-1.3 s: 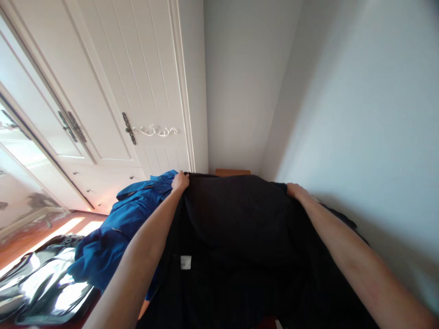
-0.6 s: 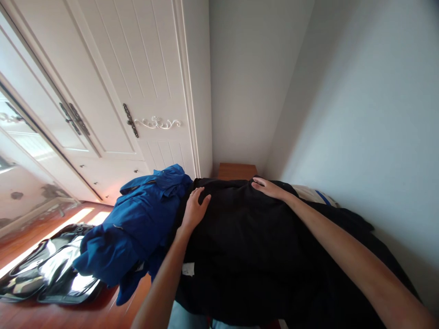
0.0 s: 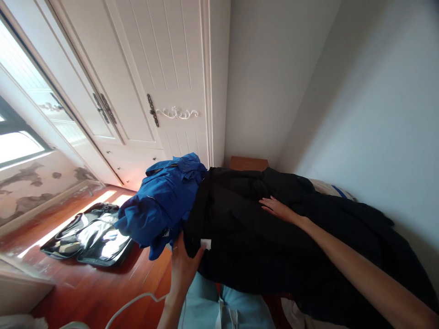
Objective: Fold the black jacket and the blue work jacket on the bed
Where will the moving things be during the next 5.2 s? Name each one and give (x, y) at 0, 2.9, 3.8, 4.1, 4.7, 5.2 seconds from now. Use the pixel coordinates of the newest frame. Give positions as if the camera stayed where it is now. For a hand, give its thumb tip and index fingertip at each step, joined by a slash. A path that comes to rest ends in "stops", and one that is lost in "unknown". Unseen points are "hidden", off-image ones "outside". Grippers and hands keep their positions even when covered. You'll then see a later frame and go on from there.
left hand: (200, 244)/(183, 230) (195, 250)/(192, 242) (223, 188)/(220, 185) (237, 171)/(235, 173) (224, 170)/(225, 171) (232, 196)/(225, 165)
right hand: (261, 208)/(256, 204) (276, 181)/(277, 179) (303, 172)/(296, 171) (253, 173)/(252, 157) (289, 227)/(276, 219) (255, 151)/(249, 150)

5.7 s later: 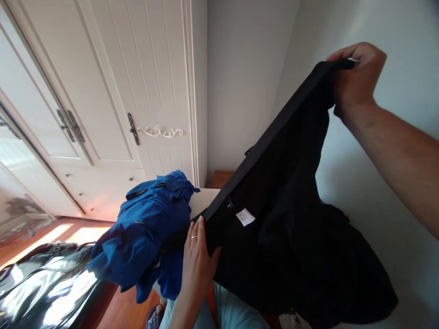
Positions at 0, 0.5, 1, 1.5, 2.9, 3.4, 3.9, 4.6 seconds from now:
black jacket: (288, 228) (286, 251) (260, 257) (281, 256) (280, 271) (301, 270) (288, 288) (247, 260)
left hand: (212, 244)/(201, 218) (242, 191)/(212, 165) (194, 215)/(191, 210) unknown
right hand: (323, 68)/(326, 62) (235, 141)/(224, 122) (261, 196)/(261, 180) (291, 198)/(296, 196) (327, 203)/(315, 199) (401, 151)/(409, 147) unknown

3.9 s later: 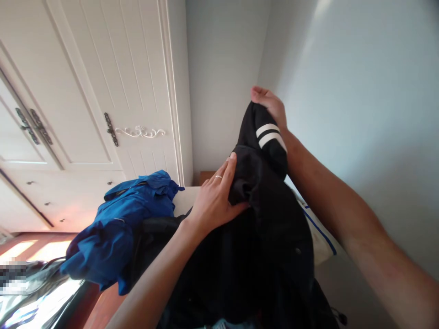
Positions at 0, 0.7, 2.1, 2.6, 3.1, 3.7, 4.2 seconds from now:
black jacket: (247, 247) (217, 233) (222, 209) (208, 221) (214, 227) (211, 223) (210, 224)
left hand: (240, 200)/(233, 157) (208, 130)/(210, 128) (149, 205)/(150, 196) (163, 191)/(150, 201) (175, 188)/(164, 193) (168, 192)/(159, 200) (160, 200)/(156, 208)

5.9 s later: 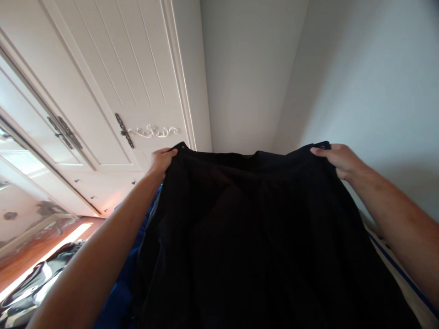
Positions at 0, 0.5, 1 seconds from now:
black jacket: (247, 242) (235, 248) (245, 263)
left hand: (178, 151)/(178, 152) (188, 180)/(184, 176) (222, 243)/(221, 226)
right hand: (309, 151)/(310, 152) (270, 183)/(273, 181) (229, 219)/(228, 208)

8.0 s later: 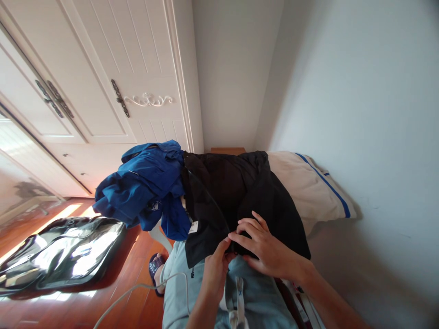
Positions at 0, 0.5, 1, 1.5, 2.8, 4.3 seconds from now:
left hand: (230, 237)/(233, 236) (236, 235)/(243, 235) (230, 234)/(234, 249) (234, 240)/(235, 250) (237, 241)/(235, 253) (235, 242)/(232, 257)
right hand: (247, 251)/(228, 236) (257, 243)/(246, 237) (252, 250)/(249, 247) (250, 250)/(253, 252) (242, 248)/(247, 247) (240, 249)/(241, 244)

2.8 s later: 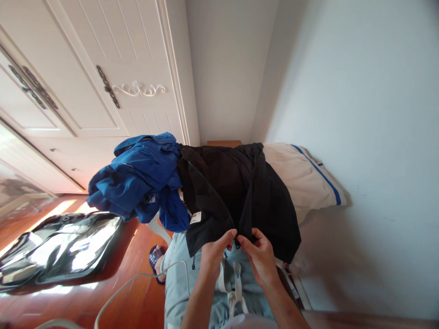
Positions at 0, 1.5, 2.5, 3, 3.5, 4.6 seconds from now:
right hand: (239, 236)/(244, 235) (237, 237)/(239, 232) (236, 223)/(241, 225) (239, 231)/(237, 235) (251, 254)/(241, 240) (232, 228)/(238, 230)

